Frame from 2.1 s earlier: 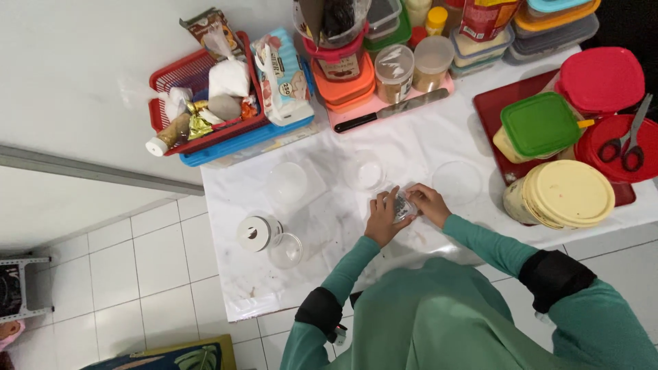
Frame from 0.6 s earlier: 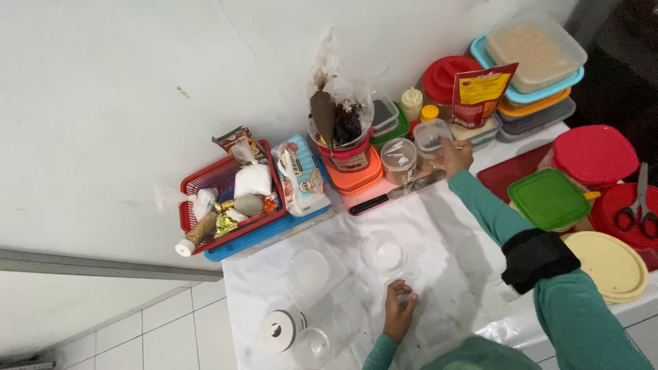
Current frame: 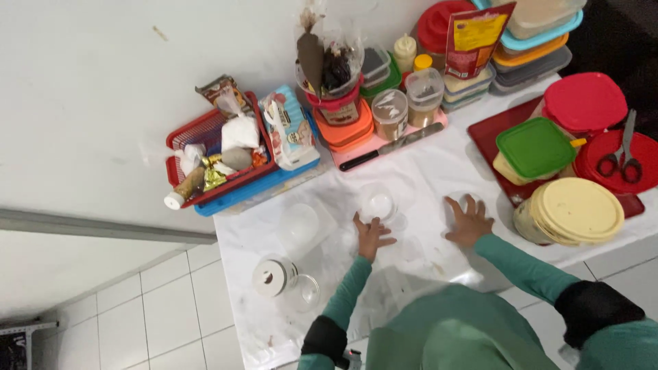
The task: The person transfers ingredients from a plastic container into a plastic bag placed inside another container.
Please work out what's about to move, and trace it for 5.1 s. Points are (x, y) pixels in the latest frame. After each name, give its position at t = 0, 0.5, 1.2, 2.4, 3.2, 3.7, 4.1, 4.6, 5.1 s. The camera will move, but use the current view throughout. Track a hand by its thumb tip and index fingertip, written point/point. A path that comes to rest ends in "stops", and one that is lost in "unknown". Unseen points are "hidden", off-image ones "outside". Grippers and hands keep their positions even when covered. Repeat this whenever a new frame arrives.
round clear plastic tub: (377, 203) (392, 230) (395, 240) (404, 234) (405, 239) (398, 244) (410, 262) (420, 259) (423, 242)
round clear plastic lid: (460, 214) (437, 218) (396, 235) (404, 231) (404, 235) (396, 240) (410, 259) (418, 258) (423, 243)
left hand: (378, 219)/(359, 212) (385, 238)/(374, 230) (392, 243)/(383, 237) (414, 237)/(401, 212) (418, 243)/(403, 215) (349, 261)/(349, 254) (382, 278)/(385, 273) (385, 279)/(385, 272) (361, 297)/(355, 282)
right hand: (443, 240)/(447, 200) (436, 246)/(438, 200) (406, 262)/(392, 224) (401, 255)/(394, 219) (404, 256)/(394, 217) (397, 260)/(404, 209) (408, 257)/(421, 238) (436, 254)/(440, 244) (442, 244)/(443, 234)

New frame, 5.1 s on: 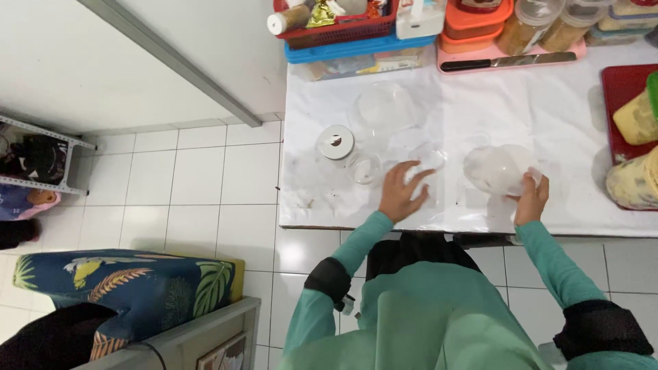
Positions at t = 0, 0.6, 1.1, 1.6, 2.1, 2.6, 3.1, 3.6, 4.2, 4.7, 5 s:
round clear plastic tub: (501, 171) (434, 176) (373, 156) (376, 160) (412, 149) (561, 176) outside outside hidden hidden hidden
round clear plastic lid: (504, 170) (436, 175) (371, 154) (374, 158) (410, 145) (564, 172) outside hidden hidden hidden hidden
labelled jar with metal lid: (337, 145) (335, 148) (311, 161) (326, 158) (361, 137) (524, 142) outside outside (651, 182) (643, 227) outside
clear open jar: (364, 168) (364, 168) (364, 168) hidden hidden hidden outside outside outside outside outside
left hand: (428, 190)/(432, 171) (354, 167)/(309, 140) (323, 169)/(307, 162) (323, 168)/(341, 155) (353, 153)/(380, 130) (516, 159)/(538, 129) (656, 208)/outside outside (633, 200)/(633, 182) (617, 227)/(628, 215) outside
right hand: (525, 175)/(527, 168) (463, 170)/(461, 157) (384, 149)/(388, 140) (384, 154)/(384, 146) (428, 141)/(426, 130) (596, 175)/(579, 154) outside outside outside outside outside

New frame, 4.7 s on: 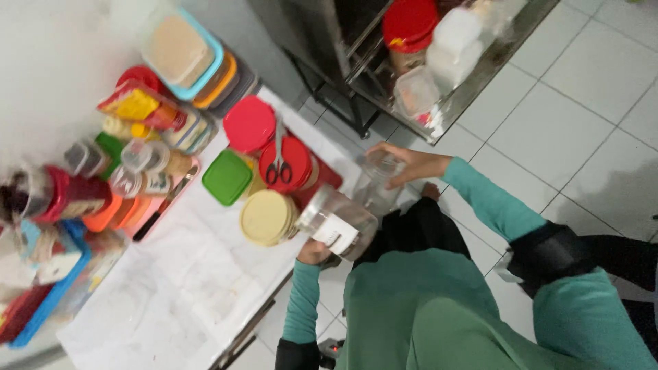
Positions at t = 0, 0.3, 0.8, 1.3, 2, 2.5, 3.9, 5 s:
labelled jar with metal lid: (337, 223) (373, 169) (397, 111) (408, 105) (417, 93) (416, 82) hidden hidden
clear open jar: (378, 181) (464, 131) (547, 26) (513, 9) outside outside hidden hidden
small round translucent container: (116, 310) (116, 310) (116, 310) (116, 310) (116, 310) (116, 310) (116, 310) (137, 291)
clear rectangular plastic container: (138, 295) (138, 295) (138, 295) (138, 295) (138, 295) (138, 295) (138, 295) (133, 263)
left hand: (317, 244)/(332, 218) (377, 185)/(369, 164) (415, 126)/(387, 105) (432, 116)/(378, 94) (440, 107)/(382, 85) (431, 123)/(375, 111) (227, 322)/(216, 320) (148, 302)/(154, 303)
right hand: (385, 189)/(365, 157) (469, 140)/(463, 104) (538, 37)/outside (500, 28)/outside (505, 24)/outside (487, 86)/(490, 72) (282, 259)/(284, 252) (180, 213)/(178, 208)

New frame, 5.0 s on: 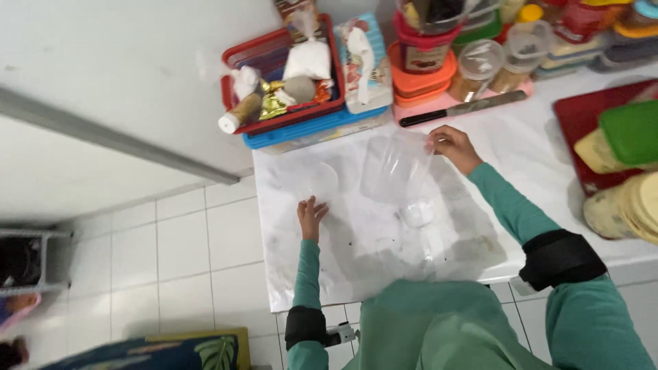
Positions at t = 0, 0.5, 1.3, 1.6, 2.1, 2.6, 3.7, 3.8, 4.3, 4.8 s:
small round translucent container: (318, 182) (318, 163) stops
clear rectangular plastic container: (396, 166) (408, 216) (425, 245) (428, 248) (440, 250) (483, 253) (496, 240) (495, 241) (506, 248) (505, 243)
clear rectangular plastic lid: (407, 169) (394, 214) (409, 241) (411, 243) (421, 245) (456, 247) (469, 238) (468, 239) (478, 243) (477, 239)
left hand: (312, 198)/(310, 201) (389, 215)/(384, 182) (403, 216)/(421, 203) (410, 219)/(425, 208) (425, 221)/(439, 211) (463, 222)/(474, 211) (458, 210)/(481, 221) (458, 210)/(480, 221) (470, 211)/(485, 219) (470, 208)/(488, 226)
right hand: (432, 144)/(432, 138) (425, 184)/(419, 177) (435, 217)/(445, 207) (438, 221)/(450, 214) (452, 226)/(465, 221) (497, 223)/(508, 224) (503, 214)/(518, 213) (505, 214)/(517, 211) (503, 226)/(502, 208) (497, 223)/(503, 206)

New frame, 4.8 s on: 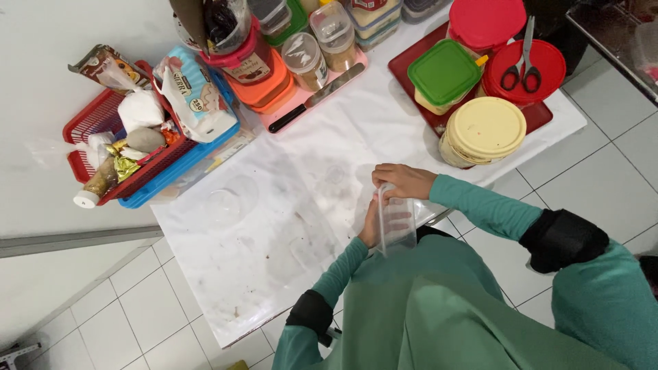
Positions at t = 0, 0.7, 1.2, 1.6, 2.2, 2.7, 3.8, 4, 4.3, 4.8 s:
clear rectangular plastic lid: (383, 221) (383, 221) (383, 221) (379, 223) (382, 225) (389, 225) (397, 220) stops
left hand: (373, 193)/(400, 200) (372, 194)/(397, 195) (372, 190)/(395, 190) (368, 188)/(386, 184) (366, 188)/(382, 184) (372, 187)/(388, 183) (371, 189)/(383, 189) (372, 190)/(382, 191) (372, 190)/(376, 193) (371, 187)/(385, 187)
right hand: (383, 205)/(383, 187) (386, 204)/(382, 189) (382, 199)/(385, 184) (375, 197)/(376, 188) (371, 200)/(376, 186) (372, 204)/(373, 193) (403, 207)/(405, 186) (405, 207)/(407, 187) (405, 206)/(407, 201) (409, 211)/(400, 198)

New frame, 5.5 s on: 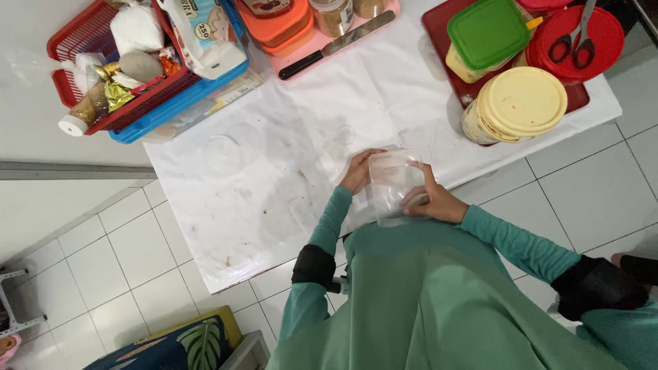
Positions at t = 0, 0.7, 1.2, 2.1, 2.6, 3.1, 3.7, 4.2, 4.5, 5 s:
clear rectangular plastic container: (398, 187) (392, 181) (395, 179) (398, 184) (398, 187) (396, 191) (392, 193) (375, 192) (363, 182) (371, 171)
clear rectangular plastic lid: (399, 186) (396, 181) (400, 178) (407, 181) (408, 183) (411, 184) (409, 182) (438, 182) (427, 186) (393, 185)
left hand: (377, 155)/(385, 152) (372, 148)/(414, 153) (386, 163)/(399, 158) (364, 157)/(391, 162) (361, 159)/(388, 162) (366, 156)/(399, 157) (362, 166)/(380, 176) (339, 165)/(370, 166) (336, 157)/(361, 156) (356, 140)/(376, 134)
right hand: (406, 211)/(407, 164) (405, 200)/(399, 161) (410, 195)/(408, 170) (411, 166)/(415, 171) (410, 167)/(416, 173) (415, 167)/(419, 148) (423, 166)/(415, 156) (475, 168)/(476, 170) (454, 172)/(463, 157) (401, 172)/(394, 163)

